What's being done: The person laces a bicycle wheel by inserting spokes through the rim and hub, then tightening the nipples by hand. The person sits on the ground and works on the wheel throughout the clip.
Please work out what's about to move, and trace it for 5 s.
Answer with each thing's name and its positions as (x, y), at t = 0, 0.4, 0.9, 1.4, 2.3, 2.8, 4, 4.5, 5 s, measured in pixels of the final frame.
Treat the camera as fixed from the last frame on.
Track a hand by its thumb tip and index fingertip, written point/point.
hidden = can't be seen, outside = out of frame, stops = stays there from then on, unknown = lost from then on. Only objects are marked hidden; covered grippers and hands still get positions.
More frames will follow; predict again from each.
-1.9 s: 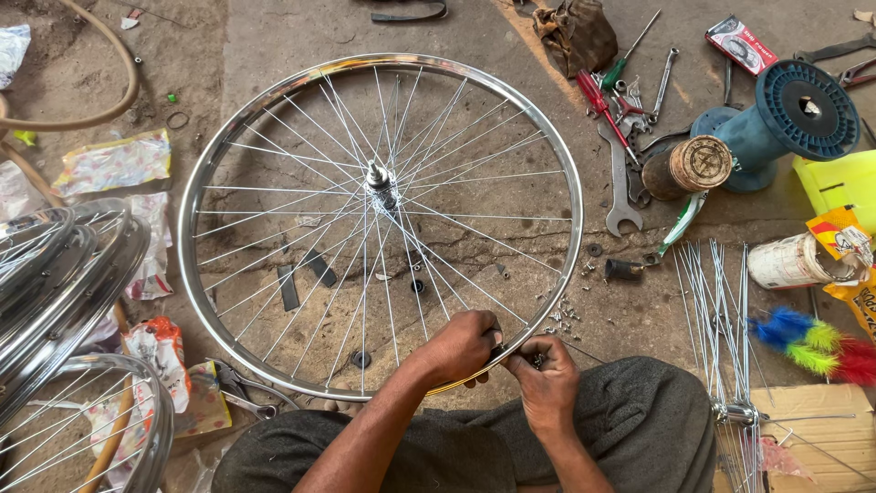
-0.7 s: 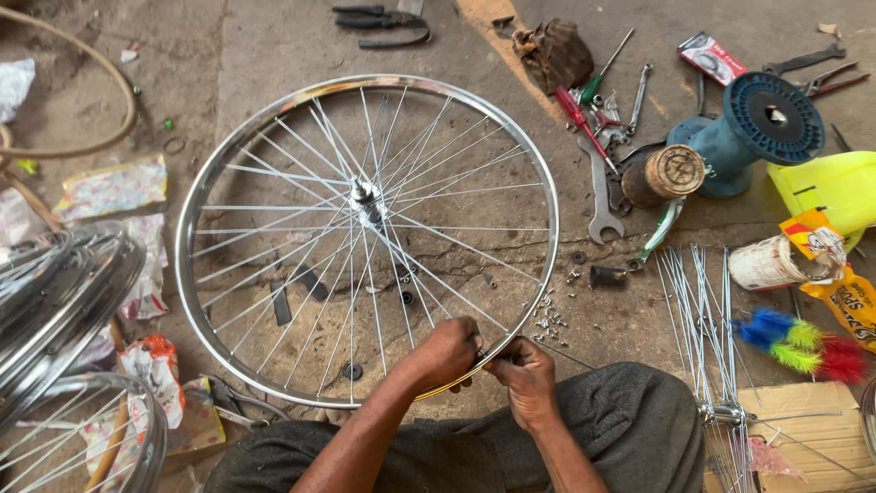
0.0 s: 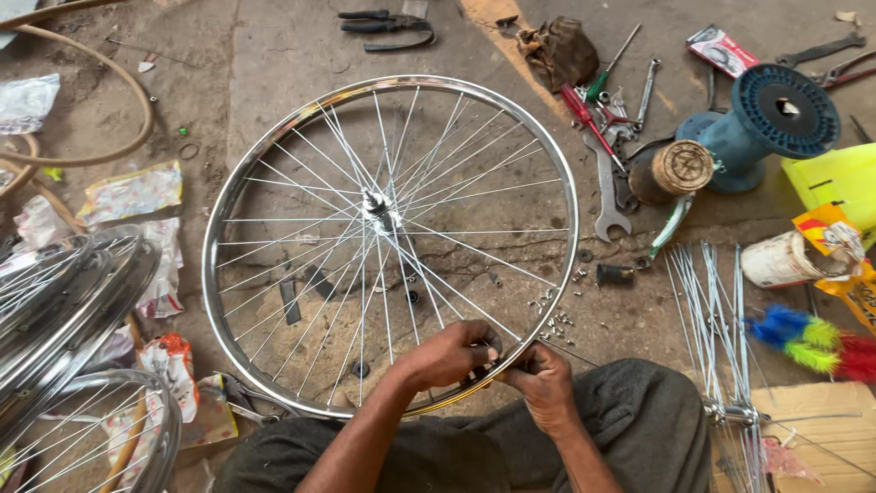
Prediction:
chrome spoked bicycle wheel: (389, 238) (389, 230) (406, 245) (409, 249) (408, 245) (402, 245) (406, 242) (403, 245) (389, 246)
left hand: (498, 354)/(497, 360) (490, 334)/(489, 354) (517, 353)/(512, 372) (519, 355)/(517, 372) (518, 351)/(516, 366) (527, 352)/(522, 370) (533, 350)/(522, 365) (512, 337)/(509, 358) (477, 327)/(476, 319)
right hand: (501, 370)/(508, 361) (502, 366)/(510, 354) (521, 382)/(524, 373) (528, 385)/(528, 376) (523, 372)/(529, 363) (522, 372)/(528, 362) (522, 368)/(530, 360) (518, 374)/(525, 366) (491, 388)/(495, 376)

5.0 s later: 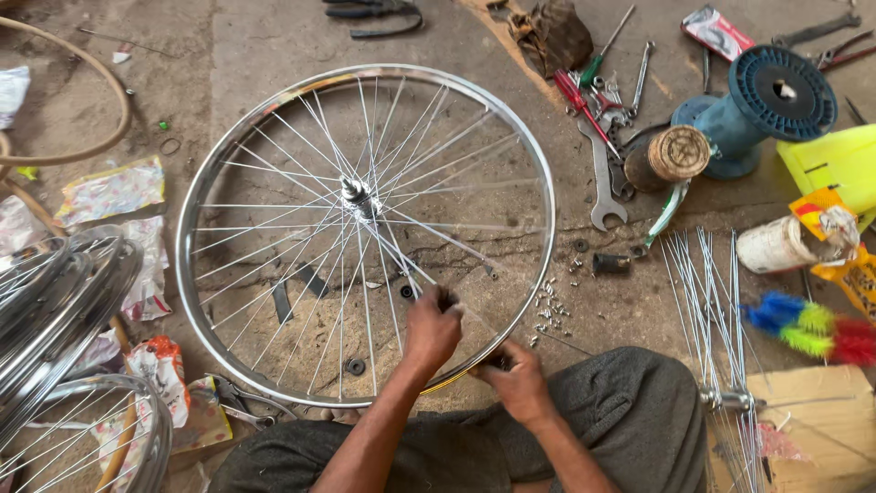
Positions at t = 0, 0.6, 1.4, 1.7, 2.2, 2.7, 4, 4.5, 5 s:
left hand: (455, 311)/(455, 303) (466, 343)/(467, 350) (414, 344)/(405, 343) (390, 260)/(380, 268) (383, 255)/(381, 255) (362, 258)/(364, 259) (446, 335)/(434, 324) (466, 329)/(457, 334) (482, 316)/(476, 324)
right hand: (471, 371)/(475, 360) (477, 360)/(477, 359) (459, 356)/(459, 349) (421, 201)/(438, 212) (398, 231)/(399, 241) (366, 178)/(372, 184) (500, 338)/(491, 332) (486, 337)/(481, 327) (495, 358)/(490, 347)

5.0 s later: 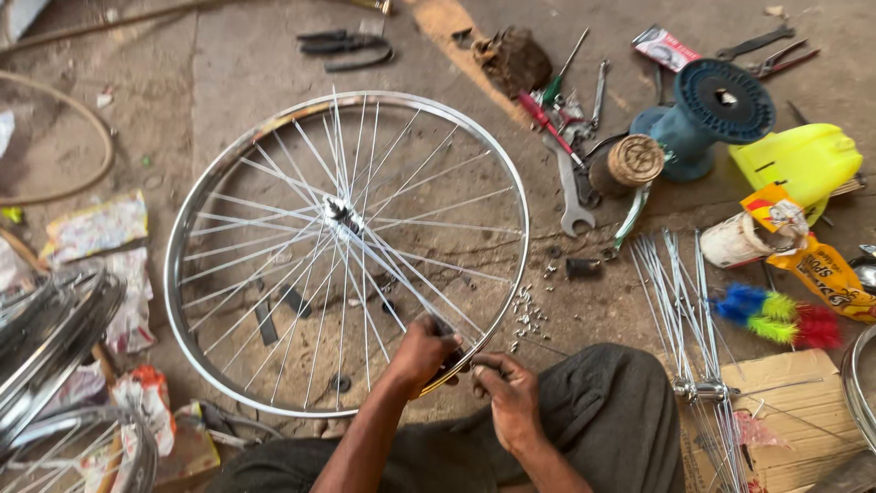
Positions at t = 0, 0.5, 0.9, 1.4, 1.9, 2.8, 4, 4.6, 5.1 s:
left hand: (462, 330)/(458, 338) (460, 332)/(457, 339) (462, 330)/(457, 338) (460, 331)/(454, 339) (456, 339)/(442, 335) (465, 338)/(457, 349) (459, 335)/(448, 350) (447, 318)/(432, 308) (428, 328)/(434, 322)
right hand: (480, 371)/(475, 360) (467, 366)/(475, 360) (467, 367)/(474, 361) (467, 362)/(473, 359) (465, 355)/(475, 346) (464, 351)/(470, 346) (461, 351)/(467, 346) (452, 361)/(459, 354) (441, 384)/(443, 374)

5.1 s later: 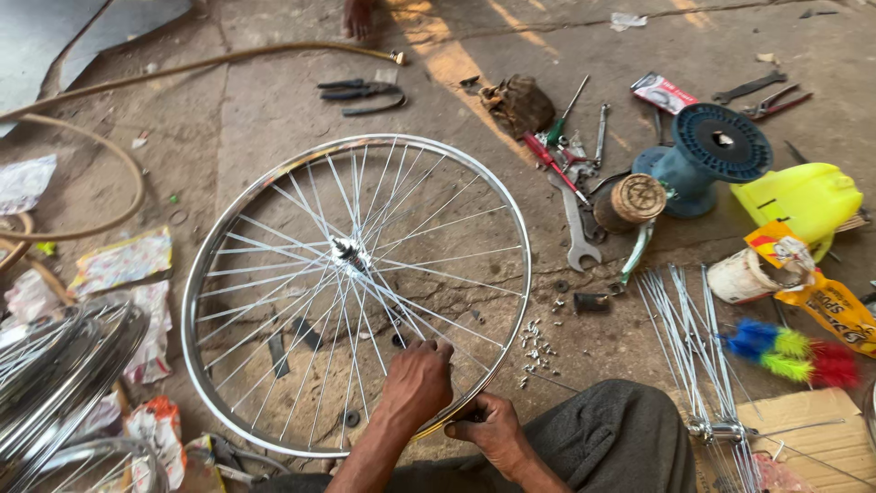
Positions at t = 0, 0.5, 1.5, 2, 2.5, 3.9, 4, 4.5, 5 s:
left hand: (436, 371)/(442, 364) (457, 393)/(458, 388) (462, 376)/(465, 393) (463, 376)/(466, 395) (463, 379)/(466, 397) (456, 366)/(453, 379) (458, 371)/(451, 384) (472, 379)/(466, 397) (469, 378)/(461, 397)
right hand: (449, 430)/(451, 419) (433, 454)/(433, 439) (494, 410)/(498, 398) (475, 408)/(480, 404) (475, 406)/(483, 401) (469, 397)/(476, 391) (471, 397)/(474, 390) (469, 395)/(476, 389) (474, 388)/(477, 391)

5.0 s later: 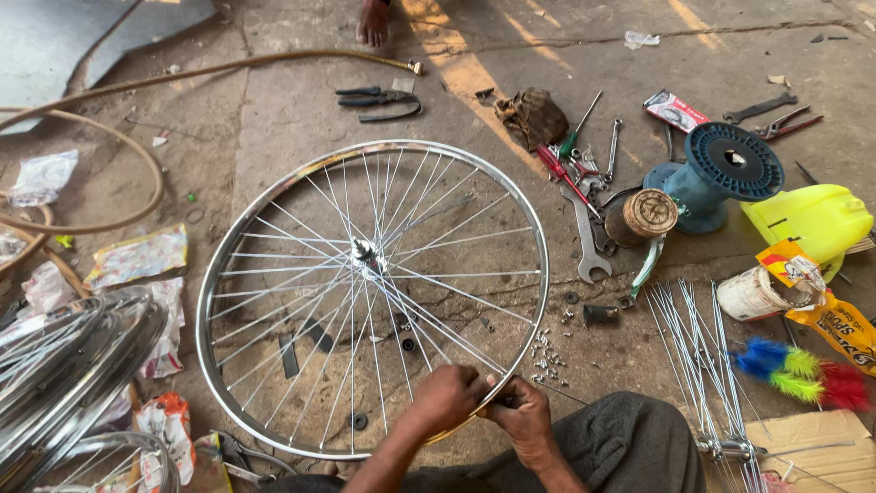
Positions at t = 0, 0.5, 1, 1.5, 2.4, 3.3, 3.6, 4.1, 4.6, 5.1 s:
left hand: (481, 384)/(472, 403) (475, 380)/(464, 394) (483, 387)/(484, 398) (483, 382)/(478, 398) (483, 378)/(473, 397) (483, 381)/(476, 392) (472, 376)/(469, 389) (486, 388)/(478, 404) (497, 387)/(491, 401) (490, 385)/(476, 406)
right hand: (485, 394)/(488, 397) (483, 408)/(488, 397) (485, 402)/(491, 398) (484, 398)/(488, 396) (486, 397)/(490, 395) (492, 407)/(497, 403) (491, 408)/(495, 401) (496, 409)/(495, 403) (496, 405)/(496, 401) (492, 411)/(495, 401)

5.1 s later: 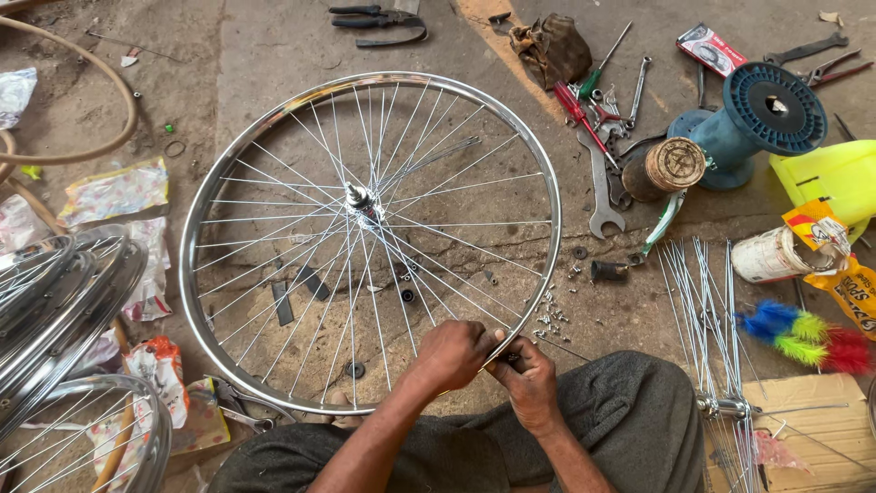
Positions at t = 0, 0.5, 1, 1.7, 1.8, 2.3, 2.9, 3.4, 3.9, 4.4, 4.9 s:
left hand: (491, 337)/(475, 357) (494, 339)/(486, 354) (477, 326)/(473, 347) (407, 309)/(396, 318) (403, 282)/(393, 298) (381, 200)/(385, 203) (378, 217)/(390, 221) (392, 236)/(400, 238) (420, 292)/(414, 286) (437, 359)/(431, 360) (464, 345)/(458, 356)
right hand: (492, 363)/(495, 353) (487, 360)/(492, 354) (483, 365)/(487, 362) (562, 307)/(559, 299) (558, 308)/(556, 297) (552, 309)/(549, 304) (539, 312)/(539, 309) (541, 314)/(542, 312) (535, 298)/(537, 294) (541, 294)/(542, 295) (527, 296)/(530, 287)

